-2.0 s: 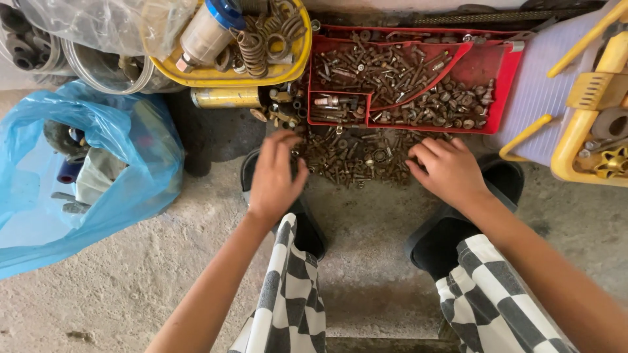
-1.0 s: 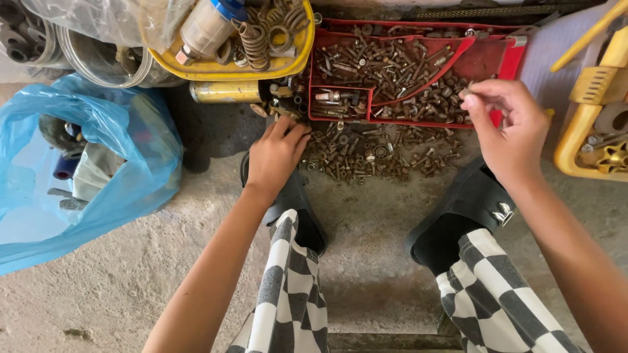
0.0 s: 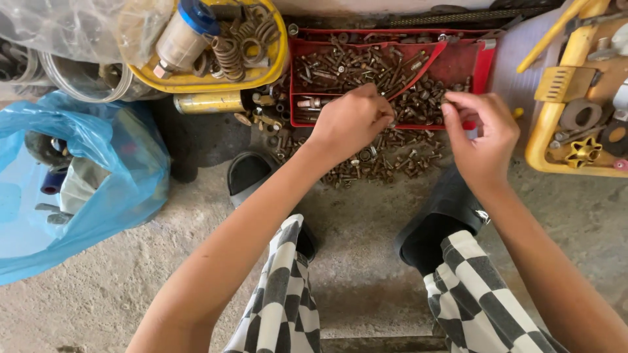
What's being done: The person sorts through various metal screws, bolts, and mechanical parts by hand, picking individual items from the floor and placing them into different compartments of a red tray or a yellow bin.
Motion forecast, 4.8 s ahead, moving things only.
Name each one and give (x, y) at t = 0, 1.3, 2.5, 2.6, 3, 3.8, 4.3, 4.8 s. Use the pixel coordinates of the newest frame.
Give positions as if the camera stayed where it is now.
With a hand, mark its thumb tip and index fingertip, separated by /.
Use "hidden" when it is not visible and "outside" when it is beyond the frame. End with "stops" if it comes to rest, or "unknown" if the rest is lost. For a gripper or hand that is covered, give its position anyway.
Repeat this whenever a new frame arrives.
brownish hex bolt: hidden hidden hidden hidden hidden (372, 158) (402, 140) (418, 132)
left hand: (389, 120)/(386, 116) (286, 150)/(290, 144) (288, 167)/(280, 154) (286, 164)/(281, 155) (276, 154)/(277, 149) (285, 155)/(287, 138) (283, 136)/(287, 123) (279, 143)/(270, 133)
right hand: (447, 106)/(452, 100) (417, 121)/(415, 106) (336, 154)/(341, 151) (330, 160)/(331, 155) (330, 157)/(330, 151) (378, 169)/(385, 144) (404, 147)/(410, 125) (423, 135)/(433, 116)

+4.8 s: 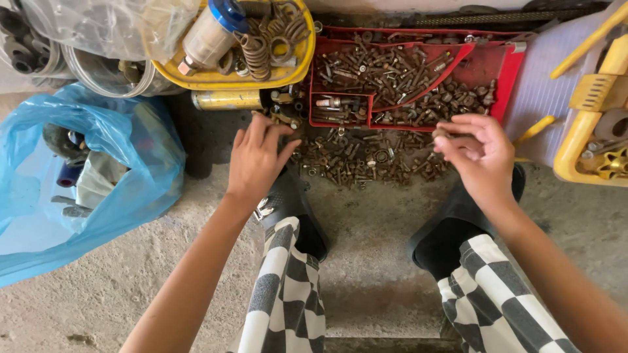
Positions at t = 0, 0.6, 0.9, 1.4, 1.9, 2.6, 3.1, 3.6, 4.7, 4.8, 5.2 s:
thin dark screw: hidden (296, 127) (305, 147) hidden hidden hidden hidden hidden hidden hidden hidden
left hand: (296, 143)/(287, 132) (289, 130)/(295, 142) (306, 151)/(303, 149) (338, 162)/(323, 151) (314, 182)/(299, 149) (357, 195)/(352, 178) (353, 180)/(353, 166) (302, 173)/(283, 150) (312, 164)/(318, 137) (316, 167)/(321, 140) (364, 192)/(362, 160)
right hand: (445, 138)/(456, 119) (465, 157)/(462, 147) (469, 172)/(466, 166) (454, 173)/(464, 155) (452, 168)/(456, 157) (423, 181)/(440, 161) (396, 175)/(406, 160) (376, 164)/(368, 144) (357, 141)/(360, 134) (364, 150)/(367, 142) (388, 179)/(382, 177)

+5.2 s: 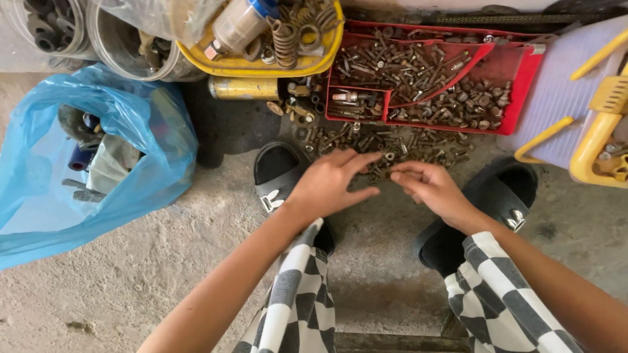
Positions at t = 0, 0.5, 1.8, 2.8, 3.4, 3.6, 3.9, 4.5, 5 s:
metal bearing ring: hidden hidden (397, 153) (396, 161) (406, 175) (399, 176) (391, 171) (378, 167) (388, 175)
left hand: (373, 189)/(372, 157) (365, 180)/(357, 181) (368, 164)/(350, 152) (385, 173)/(392, 166) (393, 180)/(403, 176) (385, 172)/(397, 177) (376, 167)/(388, 174) (365, 157)/(376, 172) (373, 161)/(384, 175)
right hand: (396, 178)/(390, 176) (412, 170)/(416, 164) (395, 163)/(397, 148) (408, 158)/(402, 147) (425, 155)/(396, 154) (422, 153)/(404, 158) (409, 170)/(397, 156) (413, 181)/(419, 166) (399, 190)/(393, 159)

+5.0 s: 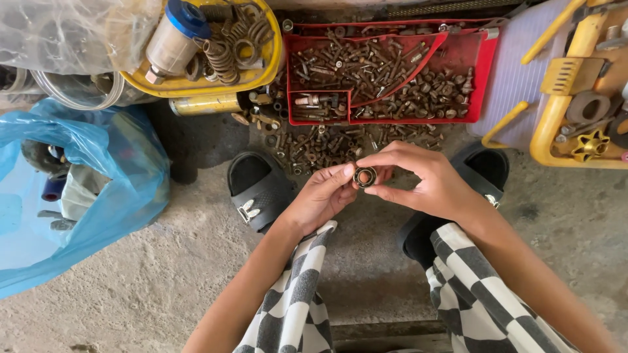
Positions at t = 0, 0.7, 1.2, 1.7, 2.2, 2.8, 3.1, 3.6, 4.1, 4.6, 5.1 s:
metal bearing ring: (364, 176) (386, 169) (407, 179) (394, 174) (362, 163) (371, 155) (386, 170) (384, 170) (379, 171) (364, 157) (353, 162)
left hand: (347, 165)/(360, 177) (363, 190)/(380, 173) (387, 224)/(403, 181) (373, 200)/(400, 176) (335, 169)/(374, 164) (351, 185)/(371, 153) (363, 196)/(383, 173) (358, 194)/(384, 169) (360, 201)/(380, 170) (351, 194)/(374, 153) (348, 171)/(359, 167)
right hand: (373, 193)/(362, 163) (380, 186)/(388, 152) (396, 199)/(417, 164) (425, 154)/(412, 143) (395, 178)/(370, 165) (389, 183)/(376, 176) (403, 171)/(375, 160) (415, 170)/(379, 164) (415, 170)/(376, 164) (415, 165)/(376, 170) (430, 153)/(399, 166)

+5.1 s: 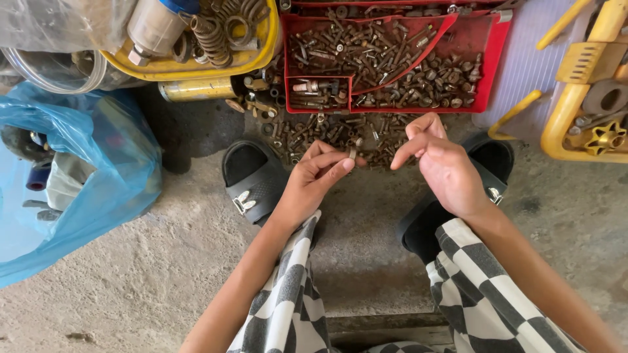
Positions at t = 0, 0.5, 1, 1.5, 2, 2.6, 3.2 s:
metal bearing ring: (353, 156) (338, 150) (324, 172) (321, 159) (323, 153) (351, 159) (361, 104)
left hand: (348, 165)/(359, 161) (334, 156)/(345, 159) (322, 151)/(338, 169) (321, 161)/(336, 165) (279, 141)/(340, 148) (316, 148)/(363, 159) (328, 155)/(312, 171)
right hand: (434, 148)/(401, 161) (423, 143)/(402, 153) (411, 146)/(398, 152) (406, 146)/(396, 151) (409, 148)/(397, 152) (357, 175)/(355, 145) (365, 114)/(363, 91)

